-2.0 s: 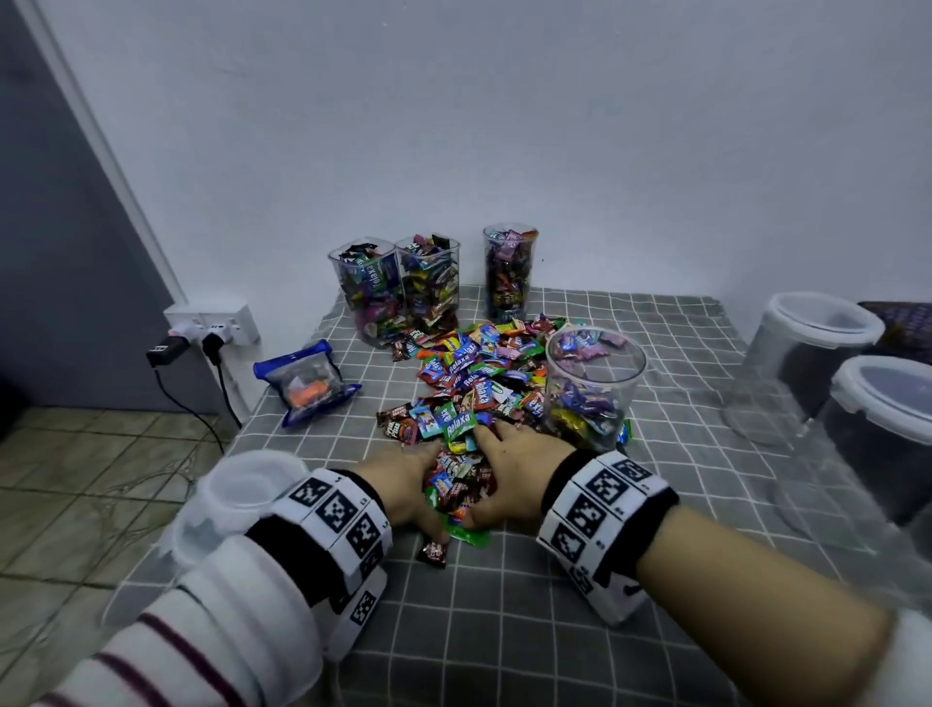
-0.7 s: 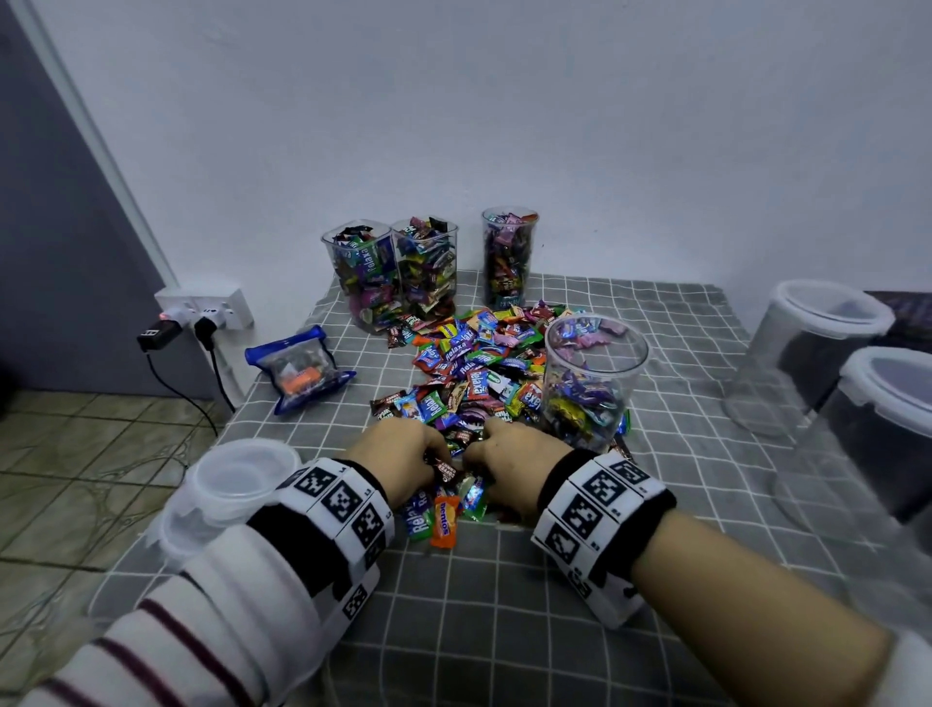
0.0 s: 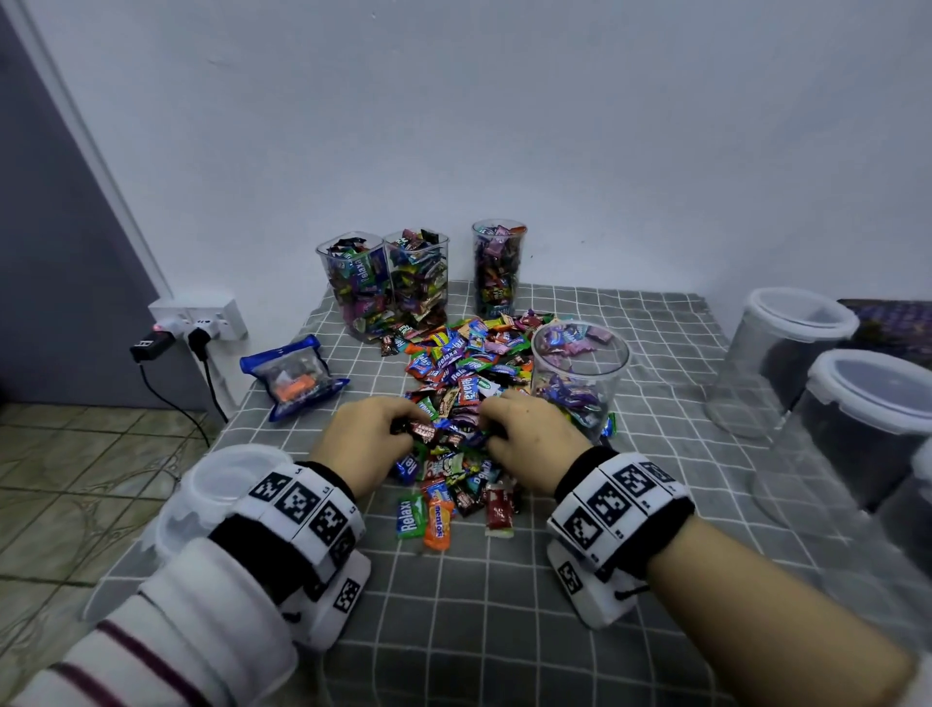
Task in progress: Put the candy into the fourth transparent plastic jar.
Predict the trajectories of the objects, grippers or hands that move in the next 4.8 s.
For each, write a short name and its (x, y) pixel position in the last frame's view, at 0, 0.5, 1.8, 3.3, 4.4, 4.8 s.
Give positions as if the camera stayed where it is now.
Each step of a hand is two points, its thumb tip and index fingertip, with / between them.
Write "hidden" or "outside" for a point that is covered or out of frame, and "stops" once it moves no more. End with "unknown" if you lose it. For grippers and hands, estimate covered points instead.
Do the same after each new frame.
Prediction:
handful of wrapped candies: (444, 430) (447, 376) (474, 271) hidden hidden hidden
left hand: (407, 436)/(430, 416) (420, 381)/(439, 365) (480, 281)/(496, 251) (574, 306)/(596, 299) (429, 541)/(442, 424) (436, 499)/(460, 439)
right hand: (489, 432)/(480, 426) (484, 379)/(482, 377) (553, 379)/(605, 313) (551, 384)/(597, 330) (481, 517)/(442, 425) (484, 515)/(449, 436)

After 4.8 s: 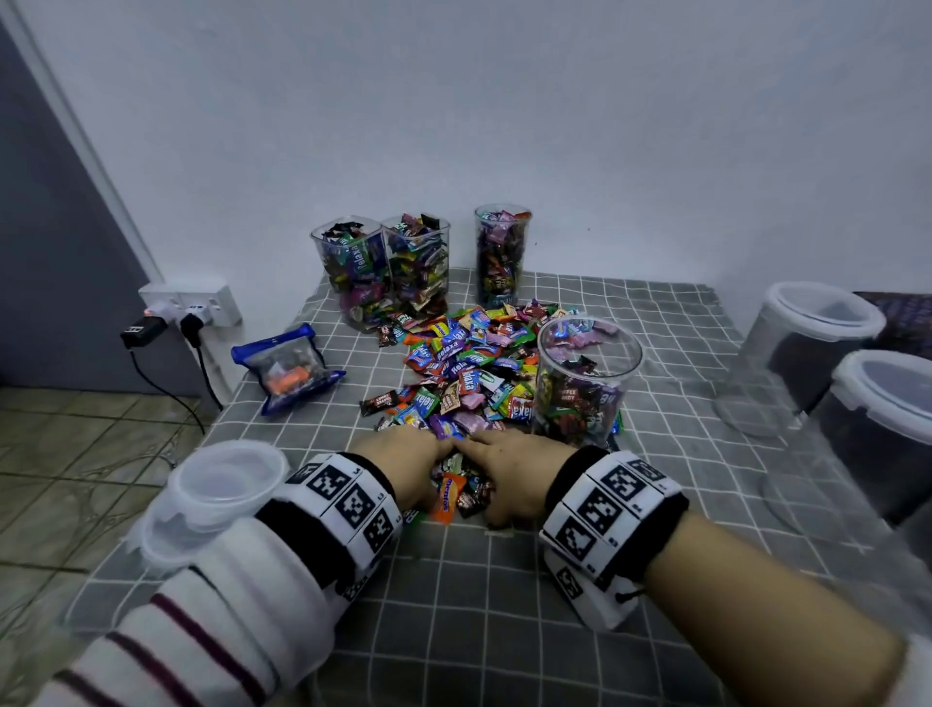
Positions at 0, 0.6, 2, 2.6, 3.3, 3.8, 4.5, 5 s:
clear plastic jar with candy: (584, 382) (584, 382) (584, 382) (585, 404) (584, 401) (582, 399) (587, 392) (587, 392)
handful of wrapped candies: (459, 478) (463, 467) (469, 335) (564, 273) hidden hidden hidden hidden
handful of wrapped candies: hidden hidden hidden hidden hidden hidden (455, 466) (453, 487)
left hand: (435, 499)/(459, 437) (440, 468)/(446, 458) (484, 350)/(489, 338) (572, 299)/(580, 284) (587, 342)/(606, 298) (550, 330)/(553, 291) (421, 522)/(439, 420) (423, 517)/(452, 456)
right hand: (484, 517)/(448, 433) (481, 477)/(469, 453) (585, 315)/(568, 302) (562, 385)/(619, 297) (569, 394)/(598, 334) (569, 395)/(605, 329) (478, 453)/(480, 434) (480, 532)/(445, 447)

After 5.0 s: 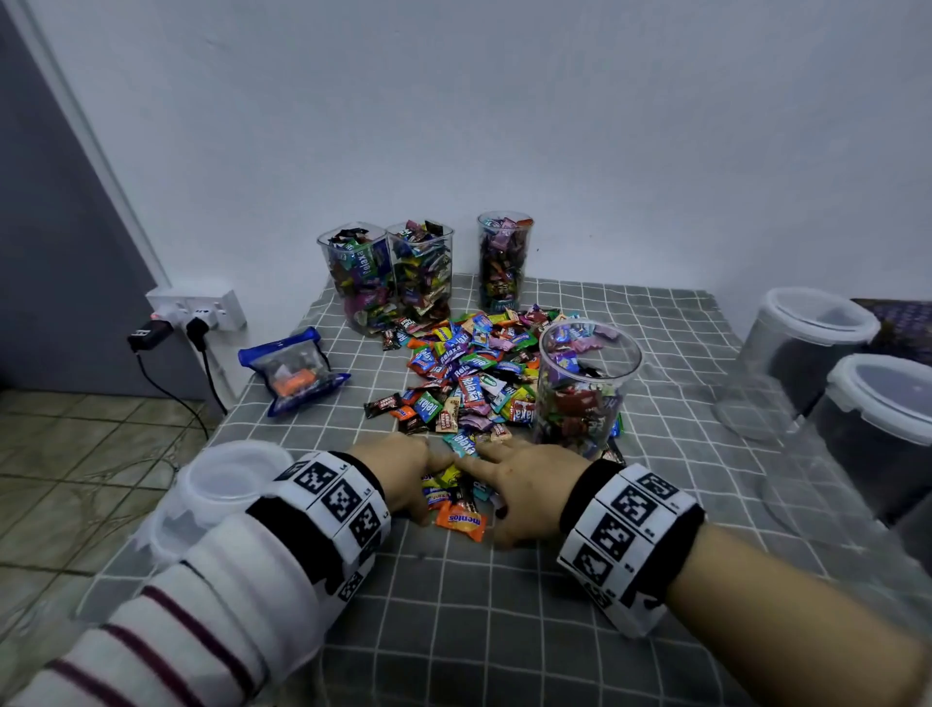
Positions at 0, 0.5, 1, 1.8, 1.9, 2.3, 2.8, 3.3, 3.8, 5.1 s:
clear plastic jar with candy: (584, 386) (584, 386) (584, 386) (584, 386) (584, 386) (584, 386) (584, 386) (584, 386) (599, 401) (603, 404)
handful of wrapped candies: (456, 488) (464, 485) (457, 487) (449, 483) (452, 480) (459, 429) (513, 306) (566, 272) (592, 302) hidden
left hand: (426, 518)/(455, 459) (439, 494)/(472, 454) (431, 494)/(472, 457) (431, 480)/(436, 473) (432, 475)/(436, 472) (446, 438)/(451, 423) (511, 317)/(512, 299) (563, 284)/(568, 268) (593, 321)/(594, 303) (473, 449)/(474, 395)
right hand: (482, 533)/(448, 449) (476, 526)/(460, 455) (471, 521)/(458, 469) (493, 483)/(472, 474) (497, 475)/(478, 469) (506, 442)/(488, 430) (582, 325)/(576, 312) (608, 322)/(622, 280) (559, 389)/(601, 330) (543, 407)/(537, 399)

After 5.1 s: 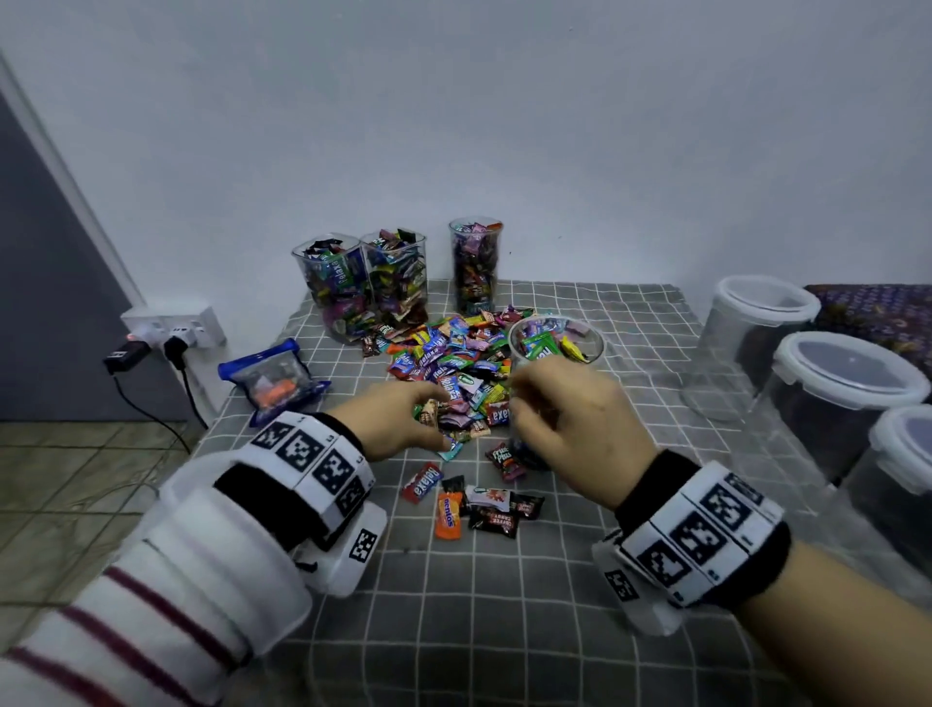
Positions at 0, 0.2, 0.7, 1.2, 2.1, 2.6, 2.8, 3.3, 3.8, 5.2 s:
clear plastic jar with candy: (555, 364) (555, 364) (555, 364) (555, 364) (555, 364) (555, 364) (555, 364) (555, 364) (565, 388) (554, 390)
handful of wrapped candies: (450, 507) (450, 507) (450, 507) (446, 497) (446, 480) (419, 415) (421, 380) (477, 290) (523, 277) hidden
left hand: (451, 444)/(451, 393) (457, 471)/(457, 418) (454, 453)/(469, 420) (444, 529)/(468, 467) (434, 472)/(447, 479) (420, 427)/(432, 428) (423, 391)/(440, 394) (477, 309)/(505, 301) (527, 293)/(552, 284) (578, 388)/(525, 314)
right hand: (511, 397)/(507, 390) (472, 474)/(478, 436) (459, 509)/(473, 465) (492, 533)/(461, 476) (487, 480)/(476, 474) (502, 445)/(497, 444) (508, 412)/(510, 419) (557, 321)/(547, 302) (539, 382)/(586, 309) (552, 421)/(568, 379)

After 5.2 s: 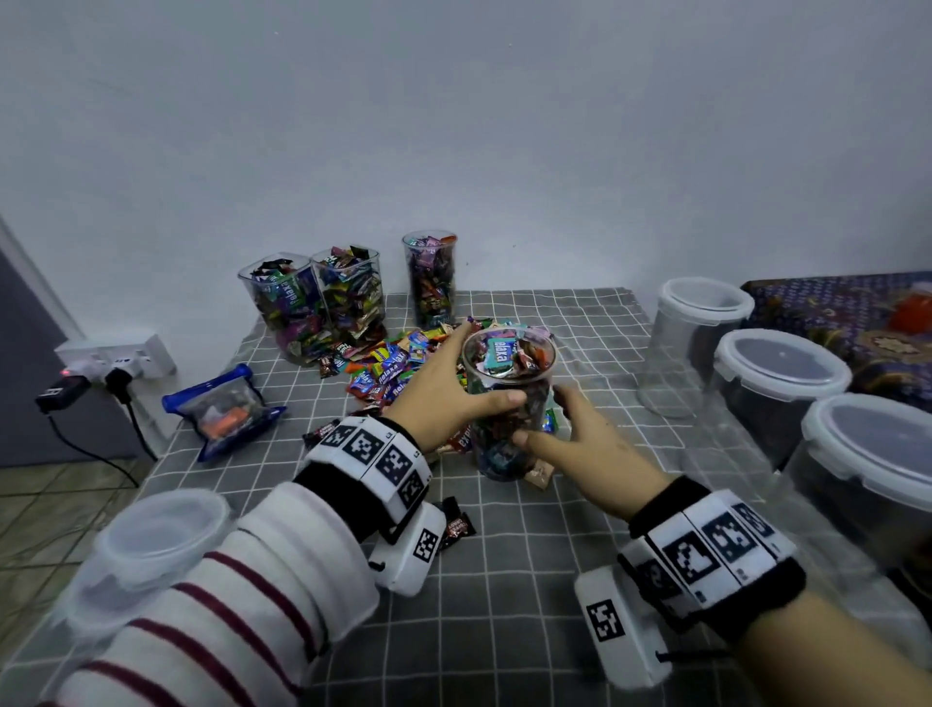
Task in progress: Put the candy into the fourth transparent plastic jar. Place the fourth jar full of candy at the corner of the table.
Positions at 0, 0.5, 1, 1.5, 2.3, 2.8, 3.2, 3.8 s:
clear plastic jar with candy: (507, 402) (509, 405) (447, 378) (290, 351) (274, 347) stops
empty clear plastic jar: (689, 350) (689, 350) (689, 350) (689, 350) (689, 350) (689, 350) (689, 350) (640, 327)
round translucent jar lid: (705, 299) (705, 299) (705, 299) (705, 299) (705, 299) (705, 299) (705, 299) (645, 271)
left hand: (533, 398)/(478, 326) (539, 406)/(497, 346) (459, 367)/(427, 318) (309, 322)/(251, 306) (290, 297)/(180, 281) (526, 282)/(476, 240) (696, 354)/(629, 288) (665, 332)/(619, 296)
right hand: (509, 432)/(523, 388) (519, 553)/(568, 485) (522, 542)/(568, 485) (519, 538)/(565, 478) (527, 549)/(560, 476) (609, 547)/(615, 476) (608, 535)/(637, 465) (614, 538)/(631, 470)

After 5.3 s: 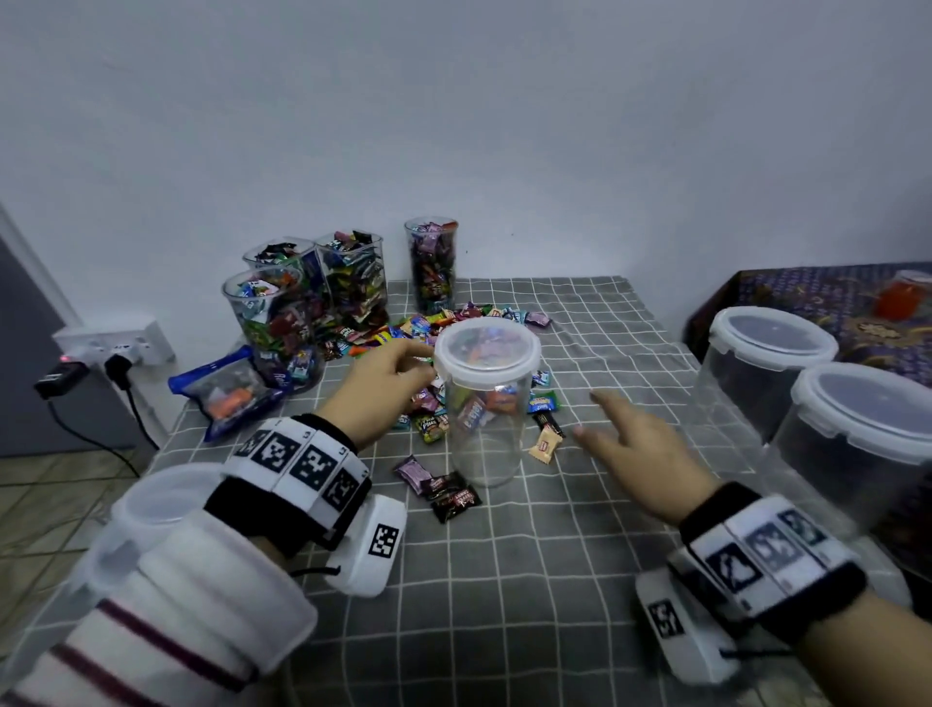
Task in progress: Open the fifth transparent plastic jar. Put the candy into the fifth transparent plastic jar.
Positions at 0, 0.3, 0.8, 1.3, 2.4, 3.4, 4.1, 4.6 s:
round translucent jar lid: (488, 348) (488, 348) (495, 350) (497, 350) (583, 334) hidden hidden hidden
left hand: (439, 370)/(441, 360) (454, 322)/(445, 366) (460, 333)/(445, 370) (478, 343)/(456, 353) (501, 430)/(482, 363) (411, 338)/(387, 315) (398, 332)/(341, 334) (433, 357)/(405, 346)
right hand: (569, 424)/(585, 387) (528, 310)/(525, 330) (498, 321)/(517, 343) (506, 316)/(538, 318) (559, 339)/(607, 318) (542, 329)/(579, 316) (462, 311)/(487, 298) (445, 357)/(442, 339)

